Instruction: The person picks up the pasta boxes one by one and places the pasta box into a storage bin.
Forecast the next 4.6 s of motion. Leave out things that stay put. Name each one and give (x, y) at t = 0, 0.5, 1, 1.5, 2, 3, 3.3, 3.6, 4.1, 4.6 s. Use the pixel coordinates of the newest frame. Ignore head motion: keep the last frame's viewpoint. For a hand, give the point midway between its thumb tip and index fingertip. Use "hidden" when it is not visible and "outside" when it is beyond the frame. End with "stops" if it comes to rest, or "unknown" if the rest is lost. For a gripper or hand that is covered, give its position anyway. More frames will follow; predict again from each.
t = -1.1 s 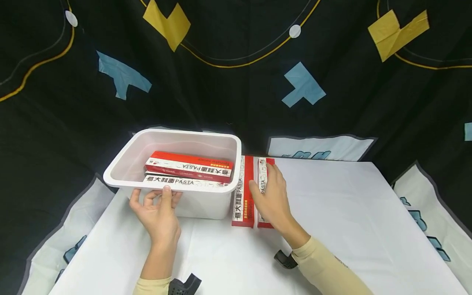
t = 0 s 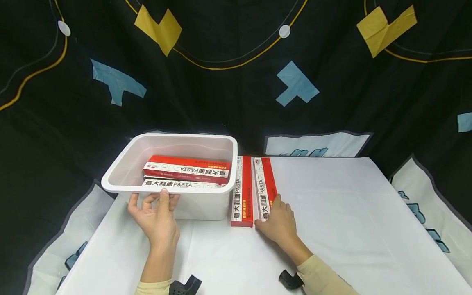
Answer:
red and white pasta box: (265, 188) (276, 183) (288, 181) (292, 155) (241, 146) (175, 176) (172, 177) (178, 182) stops
right hand: (261, 208) (277, 195) (295, 186) (305, 164) (266, 151) (191, 171) (190, 174) (198, 169) (244, 184) (233, 205)

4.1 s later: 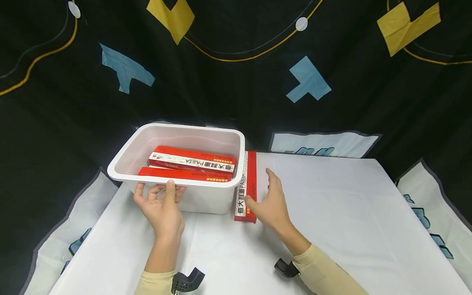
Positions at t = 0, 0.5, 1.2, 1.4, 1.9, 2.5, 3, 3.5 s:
red and white pasta box: (247, 185) (248, 184) (256, 183) (262, 183) (275, 183) (287, 181) (303, 161) (279, 137)
right hand: (250, 181) (237, 200) (254, 200) (261, 199) (277, 193) (298, 184) (321, 164) (310, 140)

